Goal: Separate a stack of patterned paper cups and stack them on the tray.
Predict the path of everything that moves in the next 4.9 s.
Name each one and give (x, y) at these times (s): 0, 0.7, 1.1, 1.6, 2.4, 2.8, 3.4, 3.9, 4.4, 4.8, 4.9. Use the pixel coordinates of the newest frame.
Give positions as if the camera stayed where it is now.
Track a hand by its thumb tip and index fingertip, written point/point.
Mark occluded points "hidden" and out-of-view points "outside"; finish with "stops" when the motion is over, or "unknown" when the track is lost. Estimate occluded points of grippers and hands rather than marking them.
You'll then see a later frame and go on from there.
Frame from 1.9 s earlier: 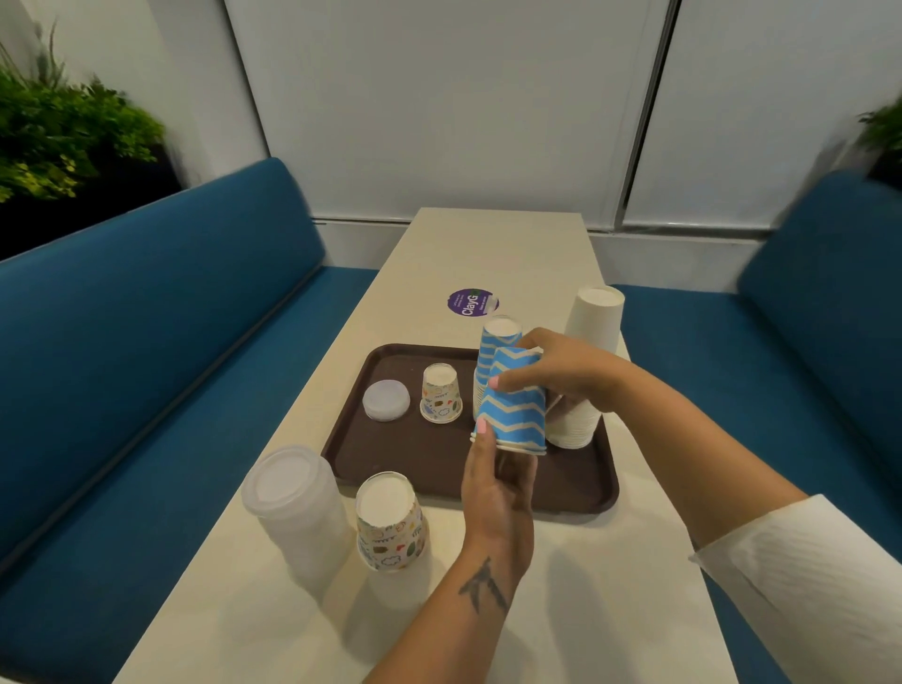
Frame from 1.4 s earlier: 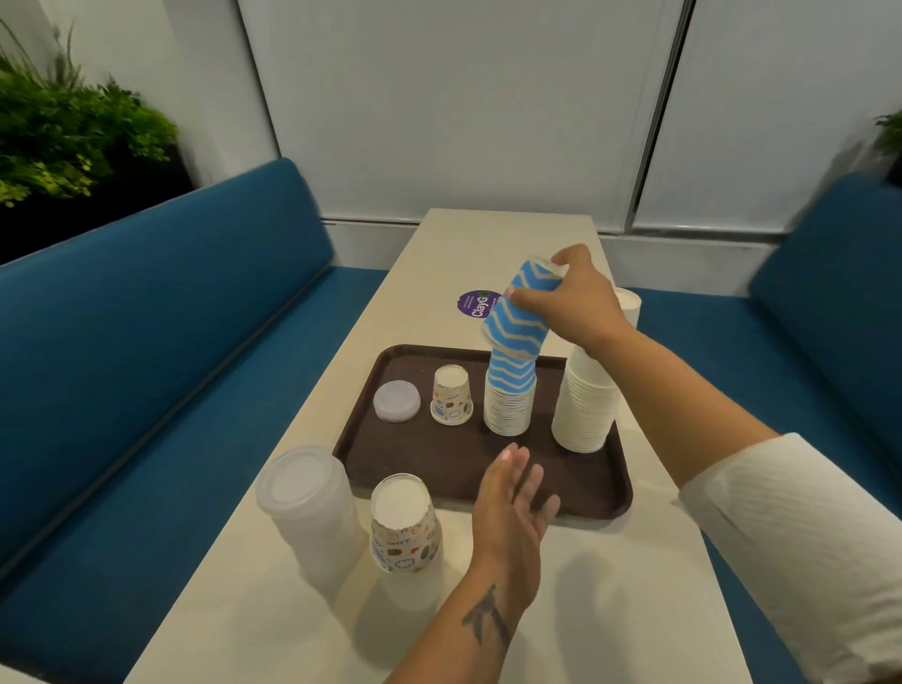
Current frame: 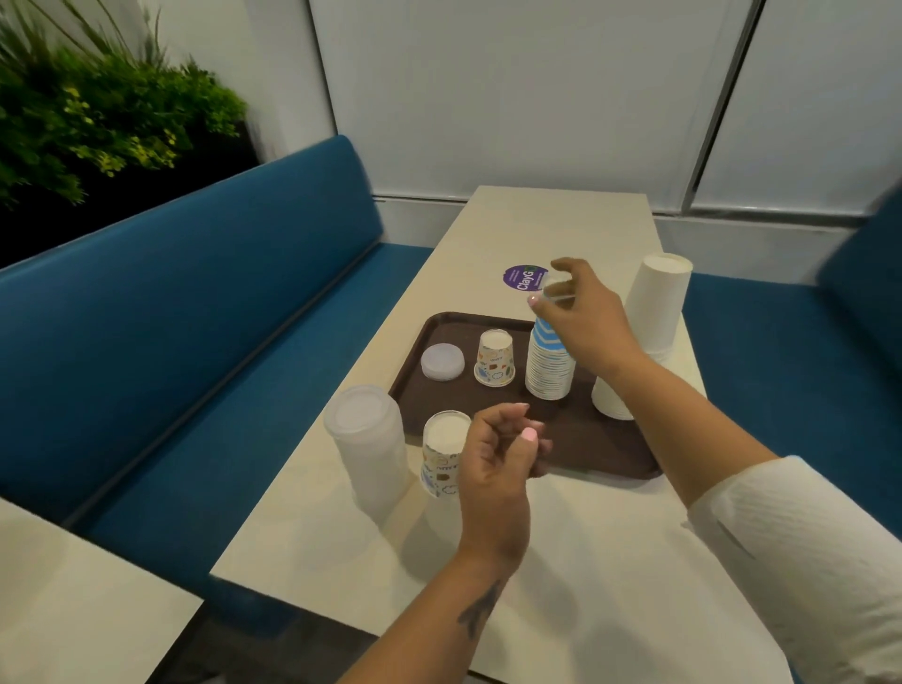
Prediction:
stack of patterned paper cups: (445, 465) (441, 472) (449, 466) (459, 457) (475, 444) (470, 455) (484, 453) (474, 463) (469, 452) (470, 448) (472, 442)
patterned paper cup: hidden hidden hidden hidden hidden hidden (492, 368) (485, 289) (490, 320) (489, 351) (488, 350)
left hand: (535, 428)/(528, 413) (449, 520)/(408, 475) (463, 510)/(447, 458) (482, 502)/(444, 447) (489, 523)/(457, 455) (478, 461)/(470, 428) (492, 440)/(489, 429) (474, 458)/(480, 448) (463, 439)/(471, 437) (469, 435)/(475, 439) (471, 427)/(477, 436)
right hand: (530, 294)/(549, 263) (416, 448)/(456, 395) (419, 495)/(446, 426) (432, 480)/(448, 423) (457, 440)/(464, 405) (455, 435)/(466, 399) (472, 389)/(475, 368) (464, 310)/(505, 244) (478, 331)/(511, 282) (484, 359)/(497, 322) (487, 347)/(496, 318)

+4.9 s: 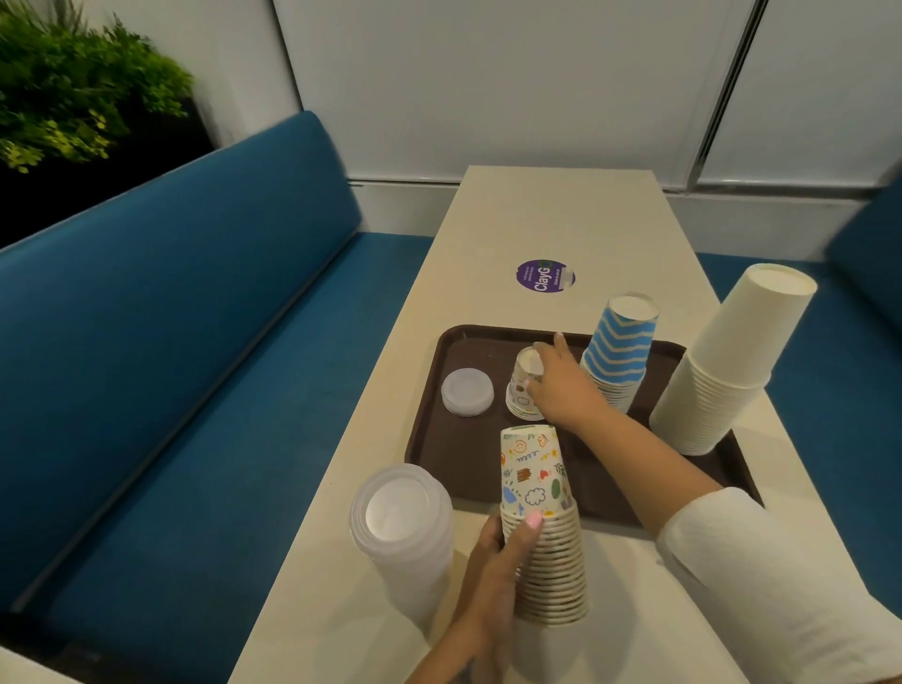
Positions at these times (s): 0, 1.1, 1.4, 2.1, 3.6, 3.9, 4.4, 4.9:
stack of patterned paper cups: (541, 523) (560, 523) (558, 523) (542, 497) (561, 519) (555, 504) (548, 493) (544, 491)
patterned paper cup: hidden (558, 364) (550, 325) (531, 364) (535, 388) (535, 388) hidden hidden
patterned paper cup: hidden hidden hidden hidden (577, 361) (549, 322) (533, 329) (525, 369)
left hand: (554, 522)/(537, 504) (593, 537)/(566, 505) (588, 530)/(561, 505) (569, 497)/(540, 482) (596, 523)/(553, 500) (581, 505)/(547, 488) (583, 493)/(538, 475) (570, 491)/(531, 475)
right hand: (529, 379)/(534, 340) (536, 366)/(543, 347) (525, 330)/(571, 275) (512, 370)/(549, 319) (548, 362)/(586, 310) (523, 327)/(565, 271) (514, 340)/(545, 287) (524, 365)/(535, 330)

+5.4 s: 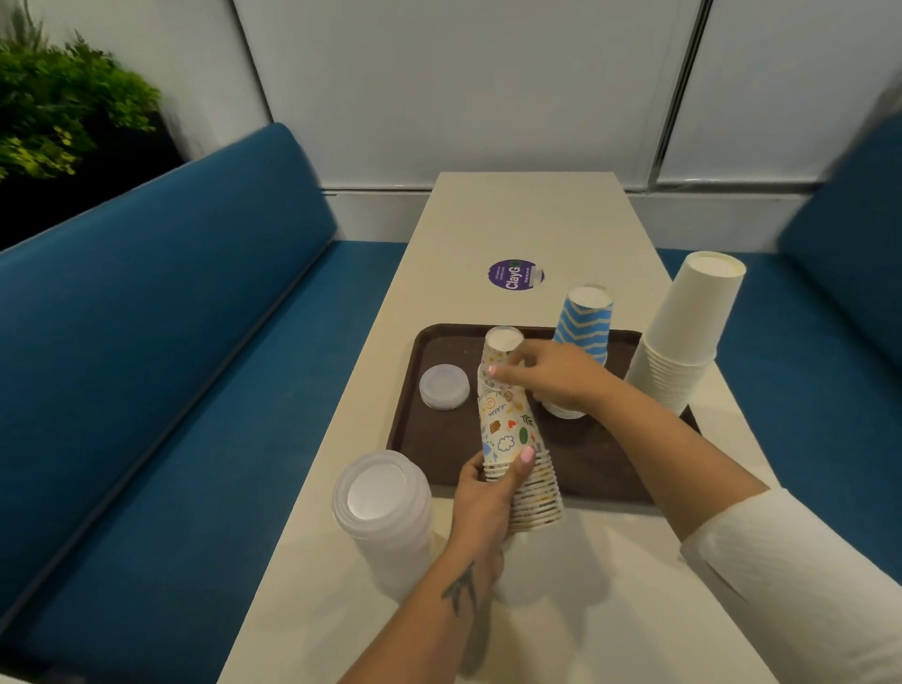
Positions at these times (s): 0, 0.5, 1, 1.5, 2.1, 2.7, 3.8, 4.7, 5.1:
stack of patterned paper cups: (517, 460) (532, 476) (523, 467) (518, 467) (527, 458) (531, 481) (524, 465) (541, 489) (533, 477)
patterned paper cup: hidden (524, 388) (513, 314) (499, 354) (499, 354) (499, 354) hidden hidden hidden
patterned paper cup: hidden hidden hidden hidden (518, 415) (527, 350) (500, 351) stops
left hand: (547, 448)/(510, 447) (572, 496)/(523, 454) (560, 498)/(520, 463) (556, 495)/(513, 462) (566, 472)/(526, 442) (575, 514)/(525, 466) (561, 489)/(513, 456) (572, 494)/(528, 456) (563, 474)/(513, 447)
right hand: (486, 366)/(507, 366) (503, 383)/(518, 365) (496, 313)/(529, 275) (489, 358)/(510, 318) (484, 410)/(499, 368) (502, 356)/(526, 313) (498, 349)/(507, 300) (505, 369)/(524, 355) (492, 367)/(512, 347)

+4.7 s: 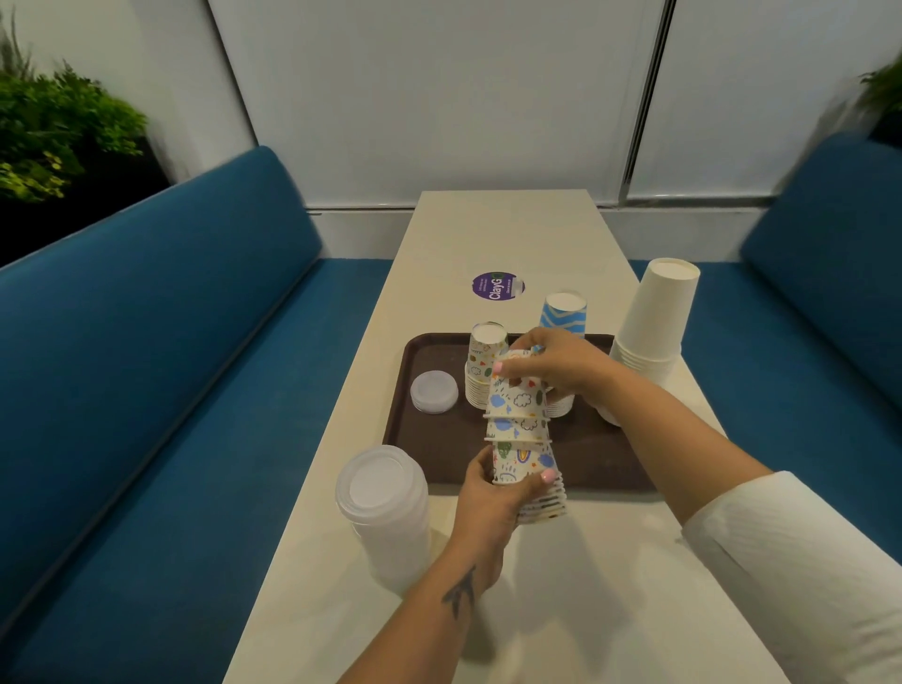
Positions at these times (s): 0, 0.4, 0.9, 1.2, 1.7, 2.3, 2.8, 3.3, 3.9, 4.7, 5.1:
stack of patterned paper cups: (527, 477) (519, 468) (518, 457) (520, 455) (508, 469) (515, 441) (526, 438) (524, 448) (514, 433) (502, 432) (504, 421)
patterned paper cup: (516, 386) (505, 382) (501, 394) (493, 316) (485, 320) (484, 347) (485, 348) (485, 348) (485, 348) hidden hidden
patterned paper cup: hidden hidden hidden hidden hidden hidden (517, 407) (516, 371) (490, 288) (486, 330) (488, 335)
patterned paper cup: hidden hidden hidden hidden hidden hidden hidden (514, 416) (500, 391) (488, 392) (494, 385)
left hand: (555, 479)/(515, 448) (547, 462)/(500, 442) (540, 445)/(494, 427) (549, 465)/(499, 444) (547, 481)/(493, 457) (550, 446)/(501, 434) (563, 465)/(507, 423) (557, 467)/(505, 425) (548, 463)/(503, 430) (545, 456)/(493, 435) (538, 443)/(498, 424)
right hand: (491, 368)/(508, 356) (479, 366)/(497, 349) (486, 418)/(480, 383) (469, 335)/(487, 303) (462, 337)/(493, 299) (468, 344)/(488, 323) (494, 417)/(505, 398) (493, 378)/(509, 359) (470, 286)/(504, 252) (466, 334)/(495, 294) (468, 337)/(494, 305)

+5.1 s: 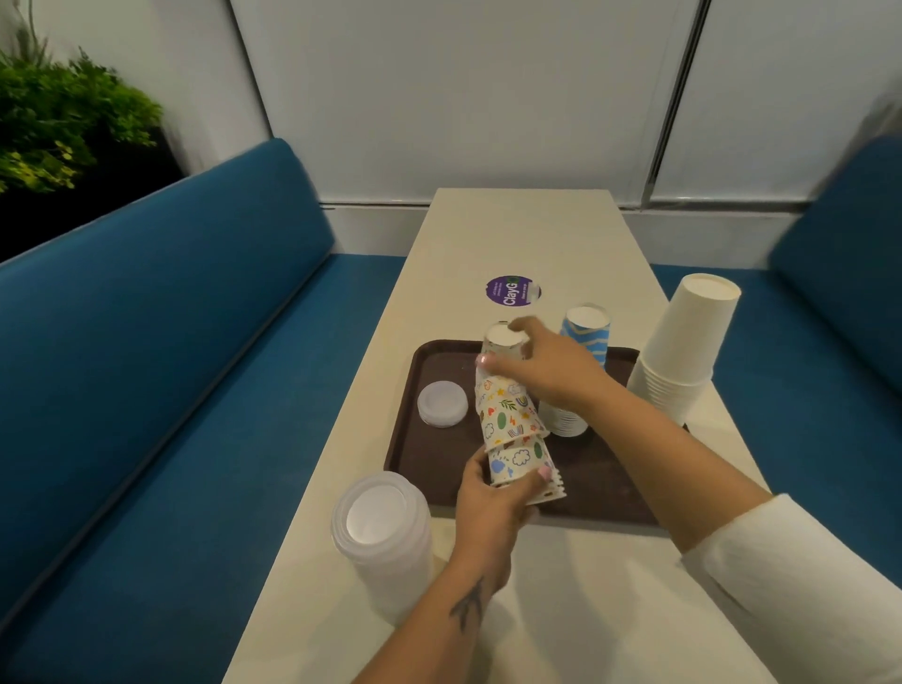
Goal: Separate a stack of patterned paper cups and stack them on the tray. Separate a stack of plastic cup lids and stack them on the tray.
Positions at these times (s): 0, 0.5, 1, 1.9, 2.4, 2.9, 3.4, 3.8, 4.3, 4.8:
stack of patterned paper cups: (517, 446) (515, 448) (514, 461) (507, 455) (508, 453) (515, 424) (511, 300) (511, 297) (504, 343) (499, 346)
patterned paper cup: (509, 413) (517, 412) (516, 398) (504, 313) (500, 350) (509, 361) (509, 361) (509, 361) hidden hidden
left hand: (554, 473)/(510, 447) (556, 475)/(509, 433) (557, 472)/(489, 432) (543, 478)/(486, 443) (546, 476)/(486, 440) (561, 448)/(484, 406) (535, 439)/(490, 402) (495, 315)/(482, 284) (469, 320)/(458, 292) (402, 327)/(405, 320)
right hand: (482, 355)/(510, 318) (503, 453)/(520, 384) (499, 432)/(530, 369) (494, 343)/(521, 279) (495, 373)/(511, 316) (497, 436)/(501, 402) (486, 319)/(510, 281) (486, 314)/(517, 279) (484, 351)/(521, 301) (459, 346)/(480, 302)

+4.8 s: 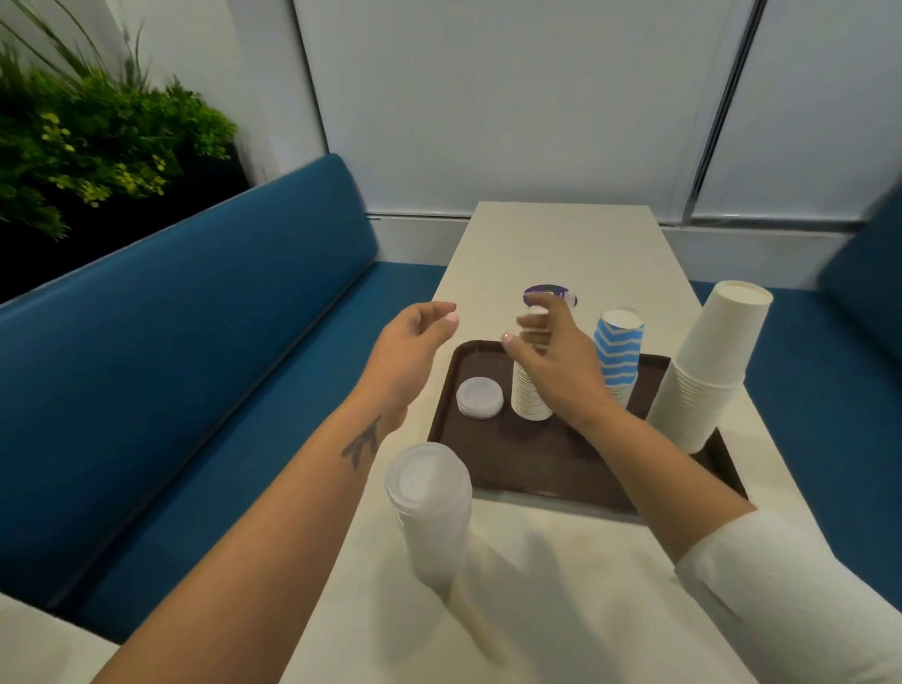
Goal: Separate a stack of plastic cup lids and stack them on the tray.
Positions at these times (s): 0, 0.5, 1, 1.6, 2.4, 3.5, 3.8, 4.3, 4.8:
stack of translucent plastic lids: (428, 484) (428, 484) (420, 490) (426, 459) (414, 385) (380, 390) (378, 392) (393, 390) (414, 386)
translucent plastic lid: hidden hidden hidden hidden (422, 373) (464, 362) (466, 389) (467, 387) hidden
left hand: (455, 313)/(456, 309) (370, 481)/(395, 422) (435, 559)/(425, 457) (422, 550)/(413, 438) (404, 346)/(451, 370) (371, 359)/(399, 372) (369, 363)/(398, 375) (382, 362)/(409, 374) (407, 356)/(438, 370)
right hand: (503, 334)/(523, 298) (389, 544)/(397, 421) (417, 550)/(406, 433) (411, 523)/(417, 406) (372, 421)/(414, 329) (445, 379)/(470, 337) (455, 402)/(465, 357) (449, 396)/(468, 352) (402, 398)/(413, 345)

